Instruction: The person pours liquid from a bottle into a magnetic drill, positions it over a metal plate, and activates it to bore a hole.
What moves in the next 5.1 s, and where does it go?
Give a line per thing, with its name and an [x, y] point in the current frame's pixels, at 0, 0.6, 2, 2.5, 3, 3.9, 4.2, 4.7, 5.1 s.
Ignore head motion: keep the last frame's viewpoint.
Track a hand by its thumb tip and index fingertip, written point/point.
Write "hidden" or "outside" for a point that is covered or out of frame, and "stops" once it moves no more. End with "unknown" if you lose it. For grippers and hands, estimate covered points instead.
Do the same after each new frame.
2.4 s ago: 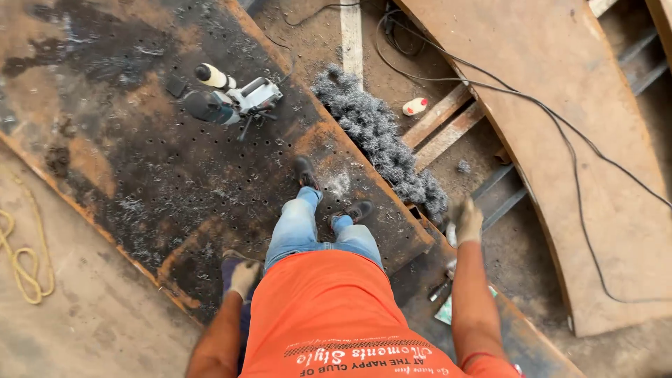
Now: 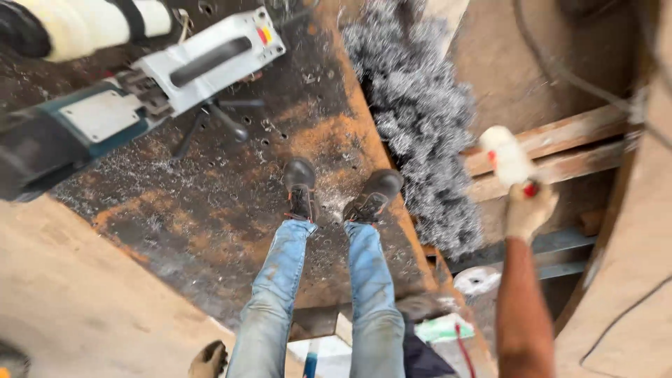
translucent white plastic bottle: [508, 160] [276, 310] [146, 360] [106, 371] [146, 334] [111, 332] [102, 338] [171, 290] [125, 277]
small red bottle cap: [530, 190] [294, 354] outside outside outside [72, 364] outside outside outside
left hand: [225, 339]/[223, 336] [267, 361]/[257, 324] outside outside outside outside outside outside outside
right hand: [517, 185]/[534, 179] [292, 348]/[295, 334] outside outside/[152, 345] [174, 323]/[183, 291] [131, 336]/[142, 298] [113, 336]/[123, 304] [164, 295]/[165, 277] [63, 295]/[91, 270]

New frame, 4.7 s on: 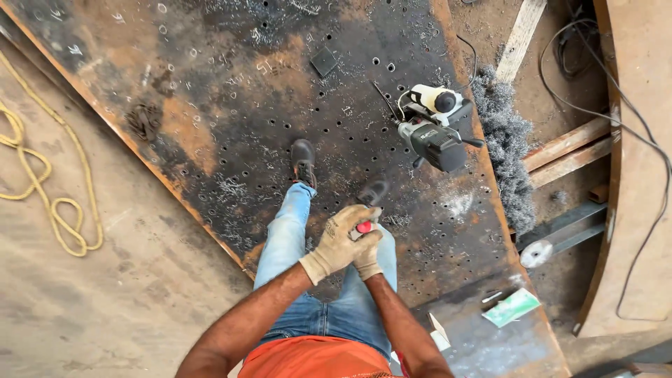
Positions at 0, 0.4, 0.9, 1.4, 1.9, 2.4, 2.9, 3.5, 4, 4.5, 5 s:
translucent white plastic bottle: [362, 228] [365, 208] [372, 173] [368, 118] [373, 108] [381, 87] [351, 60] [357, 68] [352, 72] [357, 81] [369, 67]
small red bottle cap: [363, 226] [380, 203] [400, 148] [378, 74] [366, 31] [358, 3] outside stops
left hand: [377, 237]/[378, 211] [374, 214]/[388, 192] [394, 161]/[410, 142] [362, 29]/[359, 31] [349, 9]/[347, 9] [354, 5]/[361, 2] [421, 24]/outside [417, 61]/[462, 39] [415, 64]/[459, 53] [416, 66]/[459, 45] [423, 73]/[465, 46]
right hand: [369, 227]/[362, 218] [344, 212]/[365, 197] [369, 171]/[373, 162] [346, 120]/[366, 114] [359, 119]/[355, 102] [362, 91]/[377, 80] [338, 68]/[366, 57] [342, 69]/[359, 58] [341, 81]/[373, 73] [347, 92]/[375, 82] [384, 91]/[397, 89]

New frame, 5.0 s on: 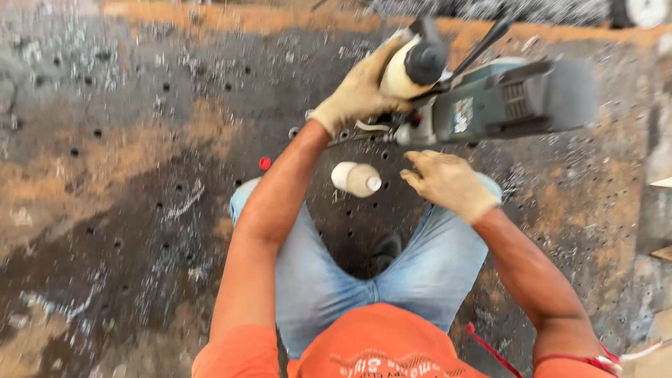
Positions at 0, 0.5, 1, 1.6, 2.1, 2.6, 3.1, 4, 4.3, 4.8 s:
black coolant reservoir cap: [425, 62] [417, 55] [412, 52] [416, 46] [421, 50] [419, 54] [415, 52] [418, 41] [420, 43] [419, 50]
left hand: [408, 112]/[404, 33] [415, 100]/[405, 33] [417, 93]/[406, 36] [417, 95]/[411, 37] [423, 92]/[410, 32] stops
right hand: [404, 177]/[409, 156] [393, 63]/[428, 9] [390, 59]/[420, 42] [396, 61]/[434, 45] [402, 87]/[419, 13] [421, 74]/[399, 36] [398, 70]/[417, 26] [393, 76]/[414, 5] [418, 75]/[402, 33] [417, 74]/[416, 27]

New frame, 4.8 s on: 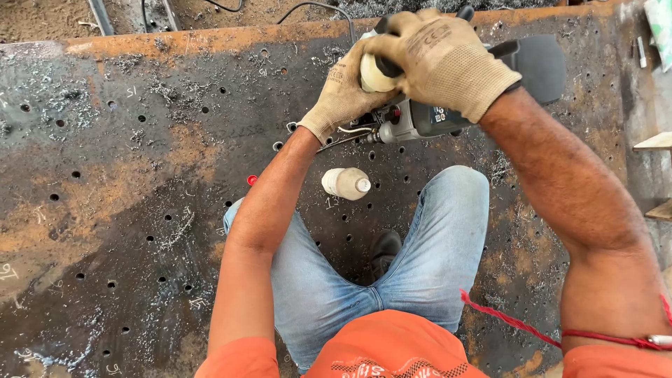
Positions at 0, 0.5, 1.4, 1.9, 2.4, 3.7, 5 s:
translucent white plastic bottle: [345, 183] [345, 183] [345, 183] [345, 183] [357, 165] [344, 98] [332, 89]
black coolant reservoir cap: [391, 60] [381, 54] [377, 186] hidden hidden hidden hidden
left hand: [402, 95]/[383, 40] [394, 95]/[373, 37] [313, 174]/[300, 119] [331, 205]/[322, 146] [353, 189]/[338, 144] [295, 121]/[288, 43] [279, 125]/[290, 23]
right hand: [392, 83]/[384, 40] [371, 67]/[388, 27] [383, 202]/[371, 177] [361, 178]/[346, 159] [353, 181]/[342, 163] [347, 180]/[328, 155] [346, 181]/[322, 157]

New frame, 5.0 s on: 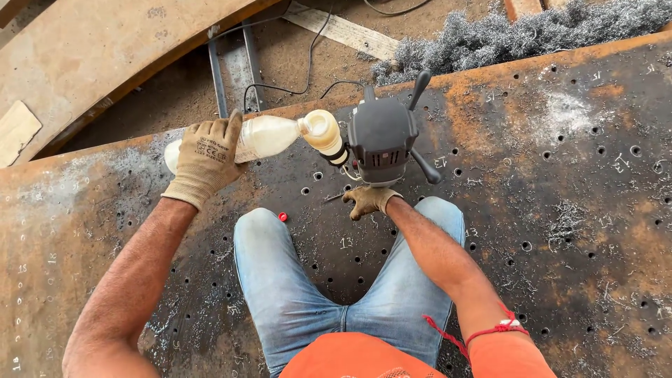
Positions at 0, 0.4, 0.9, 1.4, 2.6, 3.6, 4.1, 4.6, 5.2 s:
translucent white plastic bottle: [236, 143] [234, 142] [231, 139] [227, 136] [221, 134] [215, 135] [214, 133] [215, 130] [209, 129]
left hand: [246, 169]/[235, 112] [243, 169]/[234, 110] [240, 166]/[233, 107] [239, 165]/[230, 105] [230, 162]/[226, 104] [227, 160]/[223, 104] [224, 162]/[221, 101] stops

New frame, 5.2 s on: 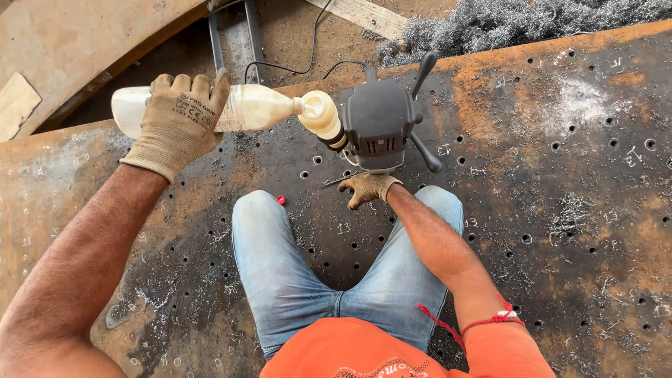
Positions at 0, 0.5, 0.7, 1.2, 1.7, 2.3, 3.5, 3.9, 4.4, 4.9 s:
translucent white plastic bottle: [205, 109] [200, 108] [201, 108] [198, 102] [195, 99] [193, 92] [190, 82] [192, 80] [189, 75] [187, 71]
left hand: [220, 139]/[219, 76] [214, 132]/[217, 70] [212, 131]/[218, 70] [213, 125]/[221, 66] [207, 107]/[222, 62] [206, 99]/[227, 58] [207, 86]/[234, 50] [209, 84]/[238, 48] [200, 83]/[237, 46] [208, 76]/[236, 42]

